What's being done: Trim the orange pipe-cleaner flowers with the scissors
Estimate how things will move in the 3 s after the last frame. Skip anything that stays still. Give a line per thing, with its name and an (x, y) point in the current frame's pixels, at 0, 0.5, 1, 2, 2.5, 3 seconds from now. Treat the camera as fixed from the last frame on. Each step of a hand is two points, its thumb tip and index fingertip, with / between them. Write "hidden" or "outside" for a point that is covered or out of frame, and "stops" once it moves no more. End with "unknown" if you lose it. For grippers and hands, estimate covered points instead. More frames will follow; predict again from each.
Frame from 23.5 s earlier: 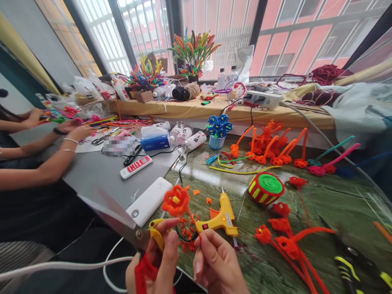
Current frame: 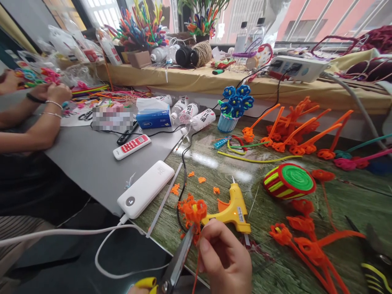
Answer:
scissors with red and yellow handles: hidden hidden (149, 235) (123, 212) (116, 214) (64, 208)
orange pipe-cleaner flower: (195, 214) (204, 205) (188, 219) (164, 231) (159, 225) (139, 203)
right hand: (197, 237)/(199, 253) (201, 229)/(204, 243) (188, 244)/(191, 254) (168, 255)/(179, 266) (152, 234)/(161, 242) (155, 264)/(163, 270)

